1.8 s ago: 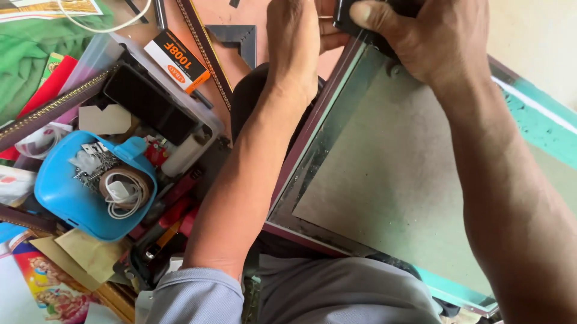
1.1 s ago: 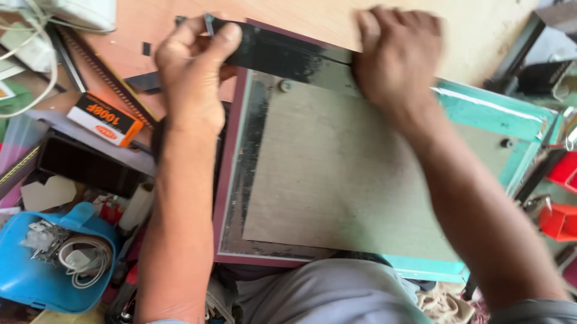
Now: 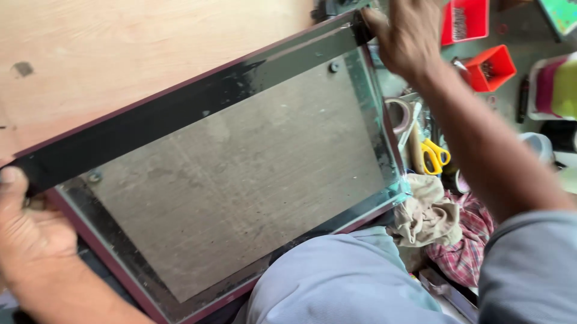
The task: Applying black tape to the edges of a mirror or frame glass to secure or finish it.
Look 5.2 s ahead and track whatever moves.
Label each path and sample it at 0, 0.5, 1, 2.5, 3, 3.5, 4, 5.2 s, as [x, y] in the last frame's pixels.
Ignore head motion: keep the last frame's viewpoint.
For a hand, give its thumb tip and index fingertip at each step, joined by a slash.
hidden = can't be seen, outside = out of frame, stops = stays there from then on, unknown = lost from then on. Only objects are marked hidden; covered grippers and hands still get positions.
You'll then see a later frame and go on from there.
maroon picture frame with grey backing: [239, 176] [254, 178] [265, 165] [247, 172] [247, 172] [247, 172] [245, 177] [265, 182]
roll of black tape: hidden [387, 28] [387, 28] [387, 28] [387, 28] [387, 28] [387, 28] [384, 42]
white-handled craft knife: hidden [420, 126] [305, 138] [217, 200] [254, 190] [254, 190] [254, 190] [415, 109]
small black tape offcut: hidden hidden hidden [52, 243] [291, 183] [476, 68] hidden hidden
left hand: [21, 167]/[14, 154] [30, 158]/[12, 147] [14, 161]/[3, 149] [48, 249]/[45, 230] [279, 195]/[291, 167] [305, 139]/[300, 104] [372, 55]/[352, 18] [392, 32]/[373, 34]
right hand: [379, 17]/outside [414, 140]/[427, 138] [283, 122]/[276, 102] [247, 232]/[225, 213] [292, 190]/[292, 162] [471, 75]/[463, 86] [411, 81]/[434, 91] [420, 146]/[418, 133]

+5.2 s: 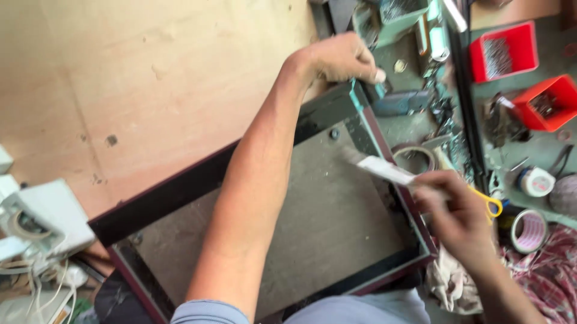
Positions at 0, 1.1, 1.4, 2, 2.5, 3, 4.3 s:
maroon picture frame with grey backing: [275, 229] [275, 229] [275, 229] [263, 219] [265, 229] [107, 278] [273, 223]
roll of black tape: [377, 86] [403, 70] [406, 53] [186, 127] outside outside [114, 315]
white-handled craft knife: [386, 170] [354, 95] [379, 127] hidden hidden hidden hidden
left hand: [381, 77]/[366, 77] [386, 77]/[397, 62] [389, 68]/[398, 51] [182, 168]/[166, 153] outside outside outside
right hand: [416, 196]/[414, 181] [383, 126]/[377, 107] [412, 153]/[410, 135] [358, 112]/[361, 110] [185, 211]/[208, 171] outside/[270, 222] [289, 148]/[294, 142]

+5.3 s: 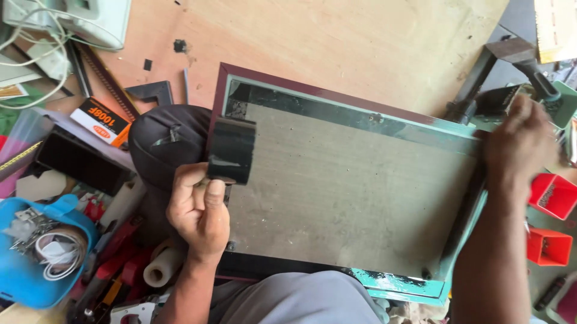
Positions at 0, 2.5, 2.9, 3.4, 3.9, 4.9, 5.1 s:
maroon picture frame with grey backing: [347, 184] [343, 186] [343, 186] [343, 186] [334, 190] [346, 186] [346, 181]
roll of black tape: [233, 151] [556, 168] [549, 162] [522, 158] [522, 142] hidden hidden
left hand: [216, 183]/[214, 171] [197, 75]/[182, 76] [202, 76]/[193, 72] [197, 75]/[188, 79] [204, 74]/[198, 81] [207, 59]/[223, 85] [228, 71]/[224, 81]
right hand: [519, 105]/[513, 105] [574, 171]/[572, 166] [564, 162]/outside [522, 156]/[531, 167] [442, 167]/[501, 139] [196, 149]/[221, 79] [267, 153]/[301, 94]

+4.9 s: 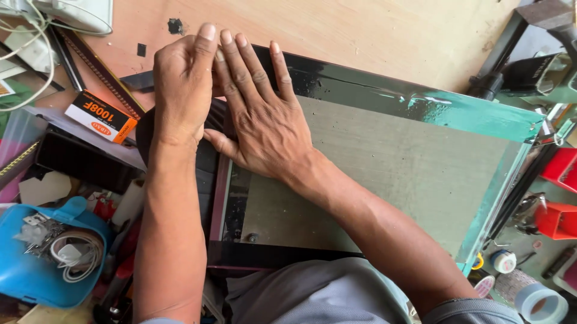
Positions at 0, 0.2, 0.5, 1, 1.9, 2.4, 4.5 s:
maroon picture frame with grey backing: [361, 171] [360, 165] [353, 165] [345, 177] [283, 183] [358, 168] [451, 168]
left hand: [205, 28]/[225, 60] [230, 43]/[225, 55] [229, 44]/[226, 52] [226, 47]/[227, 43] [214, 55]/[247, 51] [254, 63]/[264, 58] [503, 64]/[471, 51]
right hand: [197, 136]/[222, 52] [275, 138]/[313, 69] [461, 132]/[518, 104] [331, 137]/[381, 76] [207, 68]/[219, 60] [503, 70]/[506, 53] [450, 207]/[452, 193]

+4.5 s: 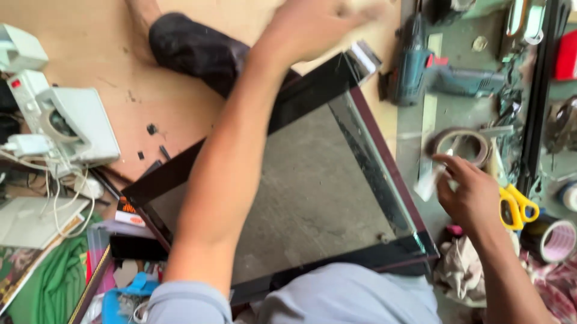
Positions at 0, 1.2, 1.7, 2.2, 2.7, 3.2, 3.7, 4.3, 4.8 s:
maroon picture frame with grey backing: [288, 184] [288, 184] [288, 184] [274, 205] [260, 204] [274, 177] [274, 182] stops
roll of black tape: [362, 59] [413, 57] [426, 52] [266, 79] [148, 98] [152, 119] [306, 210] [315, 215] [461, 241]
white-handled craft knife: [427, 180] [386, 134] [376, 119] [370, 118] [371, 136] stops
left hand: [361, 25]/[329, 32] [378, 77]/[390, 55] [394, 64]/[403, 43] unknown
right hand: [441, 172]/[436, 155] [377, 131]/[378, 119] [370, 119]/[377, 110] [355, 107]/[356, 65] [400, 225]/[394, 205] [440, 133]/[431, 120] [331, 224]/[321, 206] [316, 231]/[333, 221] [440, 255]/[490, 238]

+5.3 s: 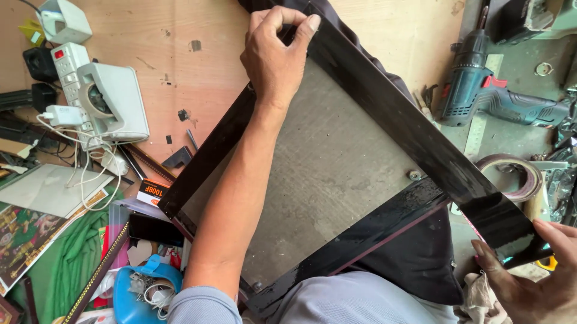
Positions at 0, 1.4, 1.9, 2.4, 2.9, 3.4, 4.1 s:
roll of black tape: [512, 236] [504, 236] [505, 234] [498, 224] stops
left hand: [317, 20]/[305, 28] [326, 26]/[306, 29] [327, 26]/[307, 28] [326, 27]/[305, 26] [313, 21]/[302, 30] [314, 18]/[304, 31] [315, 16]/[304, 26]
right hand: [476, 246]/[542, 231] [477, 239]/[532, 230] [477, 237]/[532, 223] [476, 231]/[528, 220] [475, 234]/[530, 220] [475, 236]/[529, 222] [480, 239]/[532, 224]

